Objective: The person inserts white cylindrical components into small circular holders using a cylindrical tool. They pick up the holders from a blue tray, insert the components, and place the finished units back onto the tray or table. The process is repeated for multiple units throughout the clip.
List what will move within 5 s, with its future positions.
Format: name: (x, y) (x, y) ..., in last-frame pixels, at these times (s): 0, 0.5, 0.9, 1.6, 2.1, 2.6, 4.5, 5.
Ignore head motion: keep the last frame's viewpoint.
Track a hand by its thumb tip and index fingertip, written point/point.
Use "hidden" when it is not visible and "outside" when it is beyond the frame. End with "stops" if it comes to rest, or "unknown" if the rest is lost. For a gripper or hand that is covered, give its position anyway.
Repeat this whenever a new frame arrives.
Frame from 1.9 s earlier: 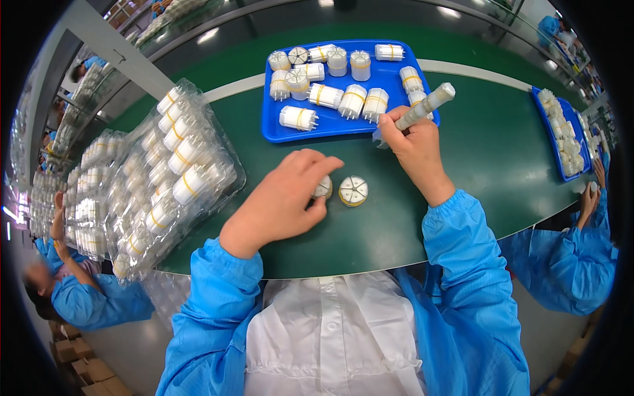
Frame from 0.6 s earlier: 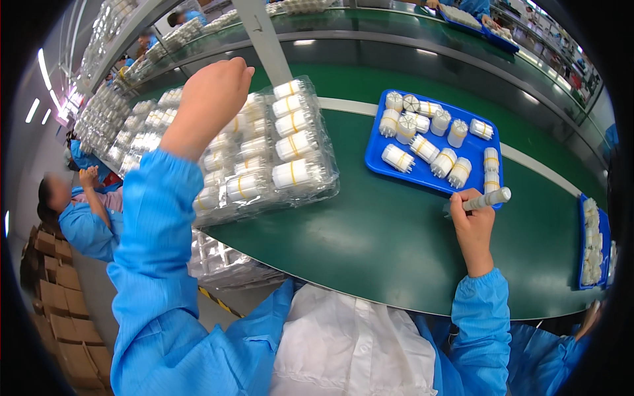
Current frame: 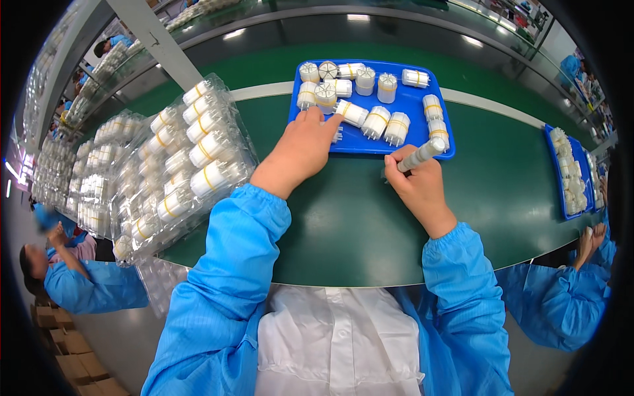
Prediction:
grey cylindrical hand tool: (416, 158) (446, 150) (429, 156) (435, 154) (424, 158) (427, 158) (454, 147) (457, 151)
white yellow-banded bundle: (332, 133) (363, 176) (370, 182) (368, 180) (370, 181) (369, 180) hidden (297, 162)
white yellow-banded bundle: (352, 113) (352, 113) (352, 113) (352, 113) (352, 113) (352, 113) (352, 113) (366, 124)
left hand: (321, 137)/(334, 118) (362, 190)/(366, 154) (366, 197)/(378, 163) (370, 196)/(371, 151) (377, 198)/(376, 153) (369, 198)/(375, 152) (331, 135)/(340, 112) (357, 138)/(362, 114)
right hand: (386, 160)/(390, 164) (401, 150)/(401, 156) (388, 160)/(390, 163) (390, 158)/(394, 163) (383, 164)/(388, 165) (385, 162)/(389, 165) (411, 141)/(410, 151) (414, 144)/(412, 151)

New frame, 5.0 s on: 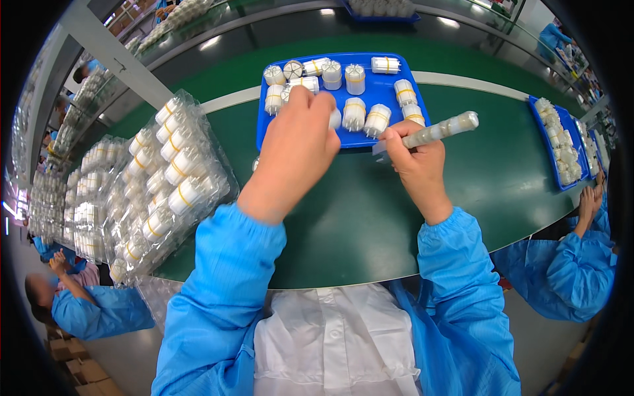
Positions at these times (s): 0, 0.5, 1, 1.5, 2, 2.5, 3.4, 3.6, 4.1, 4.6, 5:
grey cylindrical hand tool: (432, 134) (408, 148) (410, 149) (399, 153) (397, 150) (398, 155) (420, 140) (408, 145) (406, 147) (398, 151) (398, 159)
white yellow-banded bundle: (257, 164) (257, 164) (257, 164) (257, 164) (257, 164) (257, 164) (257, 164) (257, 164) (281, 173) (190, 175) (146, 178)
white yellow-banded bundle: (333, 119) (345, 183) (344, 179) (348, 181) (347, 181) (347, 181) (323, 204) (274, 200) (297, 209) (205, 204) (150, 199)
left hand: (326, 135)/(327, 110) (355, 203)/(349, 165) (350, 195)/(339, 148) (349, 193)/(341, 150) (347, 194)/(340, 150) (349, 194)/(344, 149) (327, 216)/(319, 179) (282, 207)/(266, 171) (288, 182)/(268, 156) (142, 172)/(128, 164) (283, 162)/(284, 149)
right hand: (385, 133)/(385, 141) (361, 158)/(365, 161) (361, 156)/(366, 159) (358, 159)/(363, 162) (357, 159)/(361, 160) (356, 160)/(361, 160) (375, 143)/(377, 149) (365, 150)/(369, 156) (368, 153)/(374, 159) (363, 157)/(370, 164) (361, 162)/(368, 166)

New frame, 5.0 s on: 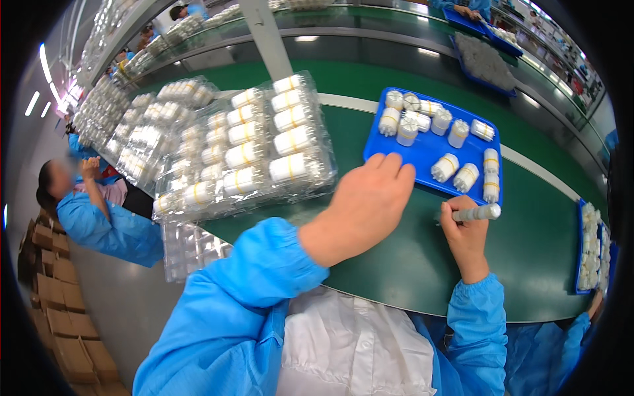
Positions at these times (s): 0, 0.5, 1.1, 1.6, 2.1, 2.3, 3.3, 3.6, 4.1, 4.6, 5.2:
grey cylindrical hand tool: (472, 214) (469, 209) (474, 212) (469, 212) (467, 211) (469, 211) (470, 212) (476, 211) (474, 209) (505, 202) (495, 207)
white yellow-banded bundle: (407, 132) (411, 125) (419, 216) (422, 218) (423, 218) (422, 216) (428, 216) (426, 215) (429, 217) (395, 187) (395, 187)
white yellow-banded bundle: (445, 167) (445, 167) (445, 167) (445, 167) (445, 167) (445, 167) (445, 167) (445, 167) (445, 167) (445, 167) (426, 211)
left hand: (391, 179)/(396, 168) (415, 139)/(411, 116) (416, 232)/(425, 202) (418, 231)/(429, 200) (420, 232)/(426, 194) (420, 229)/(425, 192) (419, 231)/(430, 192) (419, 230)/(427, 190) (420, 231)/(432, 198) (425, 183)/(428, 163) (429, 216)/(436, 194)
right hand: (442, 205)/(446, 210) (442, 202)/(448, 204) (441, 204)/(444, 208) (437, 206)/(439, 210) (433, 206)/(437, 209) (438, 203)/(441, 207) (438, 204)/(440, 208) (440, 204)/(443, 207) (443, 201)/(442, 206) (471, 188)/(468, 193) (460, 193)/(459, 199)

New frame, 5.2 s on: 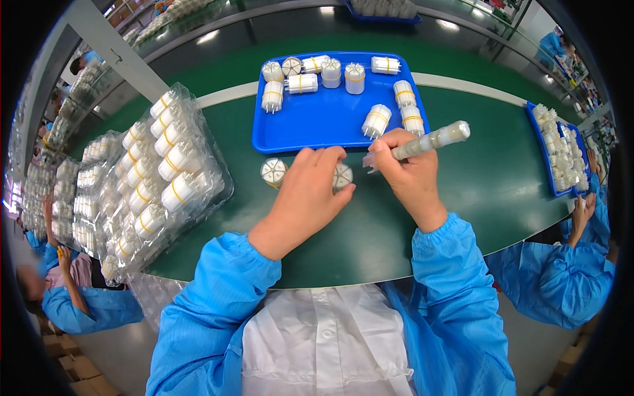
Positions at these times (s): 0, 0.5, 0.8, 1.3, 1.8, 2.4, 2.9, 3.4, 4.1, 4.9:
grey cylindrical hand tool: (422, 145) (399, 157) (409, 150) (411, 148) (400, 152) (399, 150) (403, 152) (395, 151) (406, 150) (393, 154)
white yellow-banded bundle: (274, 173) (274, 173) (274, 173) (274, 173) (274, 173) (274, 173) (274, 173) (274, 173) (266, 182) (94, 156)
left hand: (348, 180)/(346, 154) (352, 191)/(346, 163) (349, 189)/(344, 156) (350, 191)/(346, 158) (350, 191)/(346, 155) (349, 190)/(347, 152) (351, 194)/(350, 154) (356, 193)/(355, 158) (288, 195)/(269, 156) (111, 154)/(98, 155)
right hand: (373, 144)/(375, 150) (356, 161)/(361, 165) (363, 155)/(367, 159) (363, 155)/(366, 158) (362, 157)/(365, 160) (360, 157)/(363, 160) (362, 157)/(366, 159) (357, 161)/(362, 160) (365, 154)/(371, 160) (362, 158)/(368, 164)

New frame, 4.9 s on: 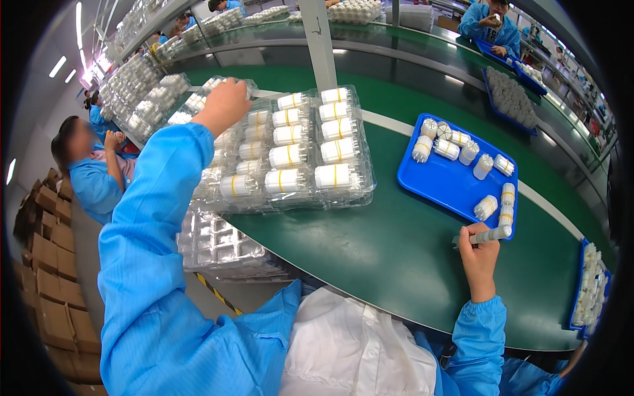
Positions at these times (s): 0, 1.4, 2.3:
grey cylindrical hand tool: (485, 237) (504, 244) (494, 240)
white yellow-banded bundle: (422, 148) (443, 238) (443, 239)
left hand: (254, 100)/(239, 92) (442, 245)/(454, 222) (440, 251)/(455, 216)

